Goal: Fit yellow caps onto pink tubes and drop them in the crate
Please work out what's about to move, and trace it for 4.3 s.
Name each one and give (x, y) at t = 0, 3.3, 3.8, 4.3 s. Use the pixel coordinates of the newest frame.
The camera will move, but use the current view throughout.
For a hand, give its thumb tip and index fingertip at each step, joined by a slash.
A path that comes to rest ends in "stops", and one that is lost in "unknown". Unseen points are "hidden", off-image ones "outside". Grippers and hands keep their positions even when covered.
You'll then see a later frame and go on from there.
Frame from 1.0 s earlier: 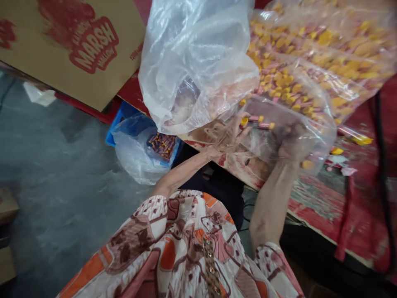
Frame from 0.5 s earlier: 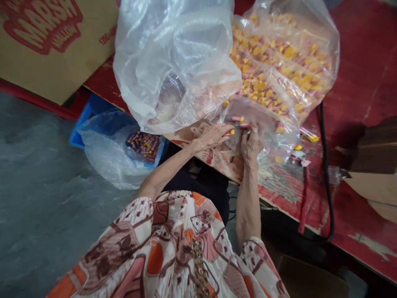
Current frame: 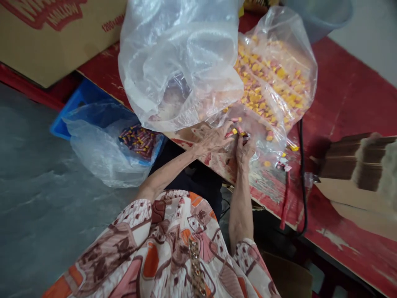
handful of yellow-capped tubes: (232, 132) (227, 135) (225, 128) (225, 133)
left hand: (226, 139)/(232, 131) (226, 134)/(227, 135) stops

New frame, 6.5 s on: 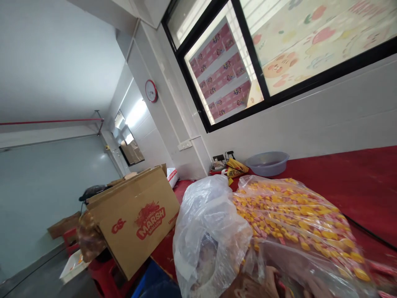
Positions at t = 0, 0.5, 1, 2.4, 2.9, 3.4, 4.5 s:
clear bag of pink and yellow tubes: (295, 228) (295, 228) (295, 228) hidden hidden (274, 218) (282, 214)

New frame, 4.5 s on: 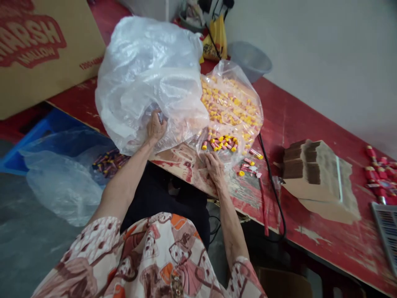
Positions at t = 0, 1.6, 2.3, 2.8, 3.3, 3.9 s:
left hand: (166, 117)/(162, 111) (155, 117)/(151, 108) unknown
right hand: (207, 155)/(203, 152) (216, 150)/(214, 154) (219, 149)/(215, 154) (216, 149)/(212, 155) (205, 155)/(200, 149) (206, 155)/(198, 151)

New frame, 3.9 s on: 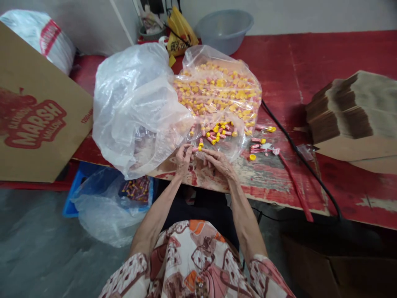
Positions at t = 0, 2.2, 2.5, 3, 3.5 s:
left hand: (193, 144)/(191, 148) (197, 145)/(192, 150) (195, 146)/(197, 141) (198, 147)/(196, 145) (203, 150)/(199, 145)
right hand: (202, 154)/(196, 152) (202, 141)/(198, 138) (204, 139)/(202, 132) (202, 140)/(199, 136) (200, 139)/(197, 138)

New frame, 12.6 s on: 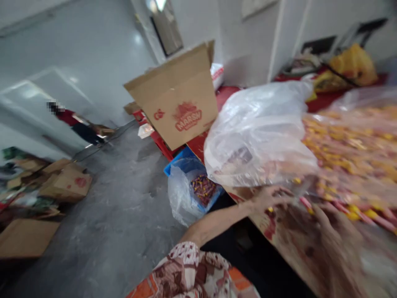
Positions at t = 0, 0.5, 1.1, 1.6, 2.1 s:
pink tube with yellow cap: (307, 205) (297, 202) (301, 206) (297, 199) (294, 198)
left hand: (298, 201)/(288, 195) (298, 197)/(292, 194) (310, 202)/(302, 202) (307, 203)/(303, 204) (303, 200)/(299, 198)
right hand: (307, 203)/(304, 208) (303, 203)/(307, 202) (332, 208)/(324, 200) (320, 207)/(318, 199) (321, 208)/(315, 201)

